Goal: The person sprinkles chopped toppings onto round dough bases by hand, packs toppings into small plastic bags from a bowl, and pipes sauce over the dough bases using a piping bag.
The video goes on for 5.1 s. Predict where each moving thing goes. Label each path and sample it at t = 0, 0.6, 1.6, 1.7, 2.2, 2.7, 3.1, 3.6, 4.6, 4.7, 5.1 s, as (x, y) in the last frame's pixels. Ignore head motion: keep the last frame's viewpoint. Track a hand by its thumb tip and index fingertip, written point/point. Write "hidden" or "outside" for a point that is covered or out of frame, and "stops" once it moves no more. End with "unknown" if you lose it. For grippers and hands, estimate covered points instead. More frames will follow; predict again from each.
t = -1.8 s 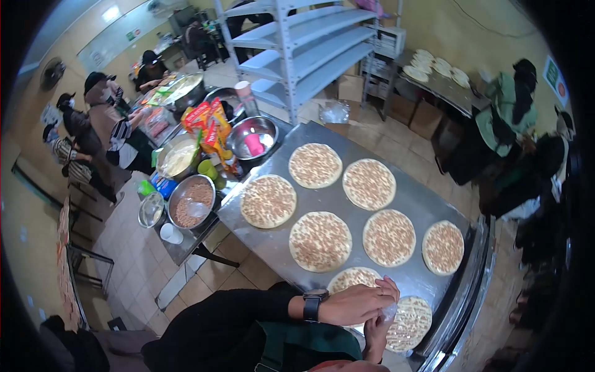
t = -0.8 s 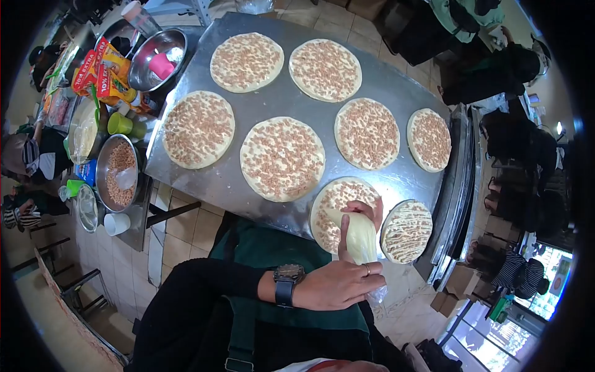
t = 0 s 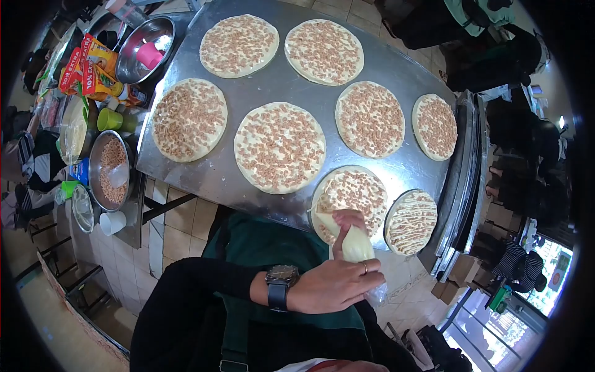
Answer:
piping bag of pale sauce: (356, 246) (361, 248) (393, 218) (384, 237) (402, 217) (406, 223) (377, 264) (395, 250) (410, 246) (416, 238) (395, 268)
left hand: (365, 298)/(381, 280) (369, 298)/(384, 282) (397, 265)/(407, 251) (388, 283)/(402, 267) (405, 264)/(416, 248) (406, 269)/(417, 254) (381, 308)/(399, 294) (397, 292)/(413, 277) (408, 288)/(420, 277) (411, 280)/(424, 267) (396, 307)/(414, 296)
right hand: (341, 219)/(341, 221) (349, 226)/(346, 228) (387, 187)/(381, 187) (370, 214)/(365, 216) (389, 192)/(389, 196) (394, 200)/(393, 203) (368, 242)/(366, 244) (382, 230)/(380, 233) (396, 220)/(397, 228) (403, 211)/(403, 220) (386, 248)/(384, 253)

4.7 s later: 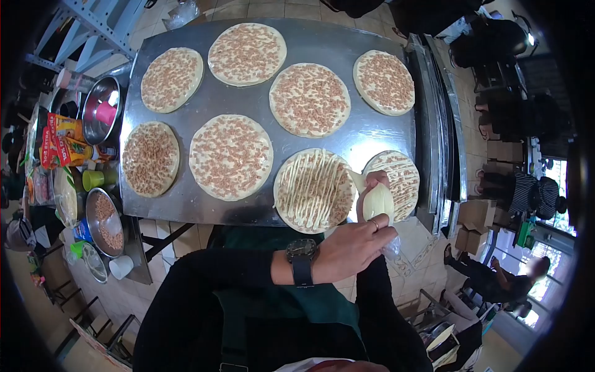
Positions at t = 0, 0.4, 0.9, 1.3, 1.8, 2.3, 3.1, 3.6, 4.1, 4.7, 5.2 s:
piping bag of pale sauce: (378, 205) (368, 242) (370, 247) (386, 225) (388, 221) (358, 266) (137, 261) (84, 231) (99, 203) (145, 202) (168, 178)
left hand: (379, 252)/(390, 235) (370, 285)/(388, 269) (375, 282)/(391, 268) (385, 266)/(398, 253) (388, 255)/(396, 253) (356, 279)/(366, 272) (102, 294)/(111, 289) (75, 240)/(79, 243) (92, 226)/(94, 227) (135, 214)/(138, 203) (168, 240)/(170, 222)
right hand: (362, 180)/(365, 189) (358, 222)/(358, 227) (352, 230)/(356, 234) (367, 207)/(373, 209) (369, 205)/(375, 202) (334, 272)/(349, 231) (225, 226)/(225, 209) (227, 220)/(224, 212) (211, 207)/(212, 205) (150, 209)/(138, 185) (171, 170)/(168, 157)

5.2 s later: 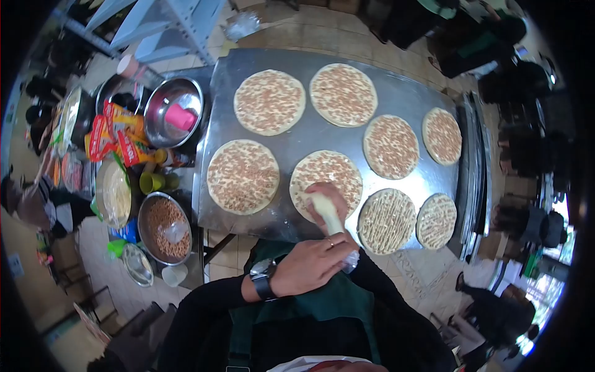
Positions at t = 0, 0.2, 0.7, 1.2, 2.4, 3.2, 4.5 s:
piping bag of pale sauce: (327, 214) (329, 197) (326, 187) (332, 188) (342, 207) (358, 205) (378, 198)
left hand: (342, 265)/(351, 251) (343, 245)/(349, 227) (344, 230)/(349, 210) (345, 227)/(351, 208) (359, 241)/(365, 223) (370, 243)/(378, 224) (385, 238)/(394, 220)
right hand: (309, 202)/(312, 192) (307, 180)/(310, 177) (312, 170)/(314, 175) (320, 169)/(319, 173) (328, 190)/(327, 195) (344, 186)/(344, 191) (372, 172)/(369, 177)

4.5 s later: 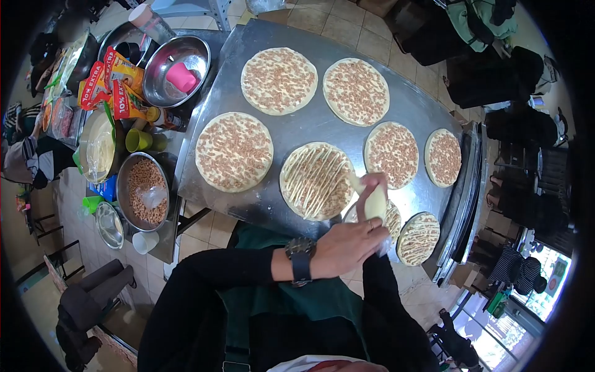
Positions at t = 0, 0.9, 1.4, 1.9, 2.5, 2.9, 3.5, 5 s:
piping bag of pale sauce: (375, 206) (365, 234) (376, 228) (379, 215) (239, 187) (185, 150) (176, 142) (199, 125)
left hand: (374, 249)/(387, 233) (372, 271)/(382, 259) (379, 267)/(389, 254) (383, 250)/(392, 236) (244, 226)/(249, 197) (191, 206)/(194, 189) (170, 175)/(171, 161) (191, 165)/(190, 151)
right hand: (373, 177)/(367, 181) (358, 211)/(352, 216) (370, 205)/(366, 212) (372, 202)/(371, 199) (231, 179)/(239, 175) (184, 134)/(189, 139) (177, 125)/(186, 135) (203, 103)/(210, 113)

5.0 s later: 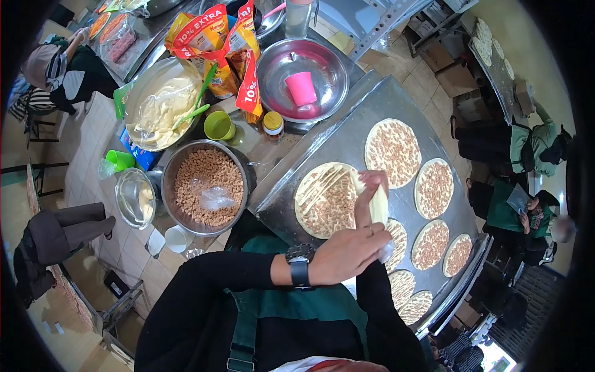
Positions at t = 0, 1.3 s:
piping bag of pale sauce: (377, 206) (390, 227)
left hand: (379, 254)/(384, 243) (390, 270)/(397, 259)
right hand: (378, 178)/(365, 181) (390, 198)/(375, 200)

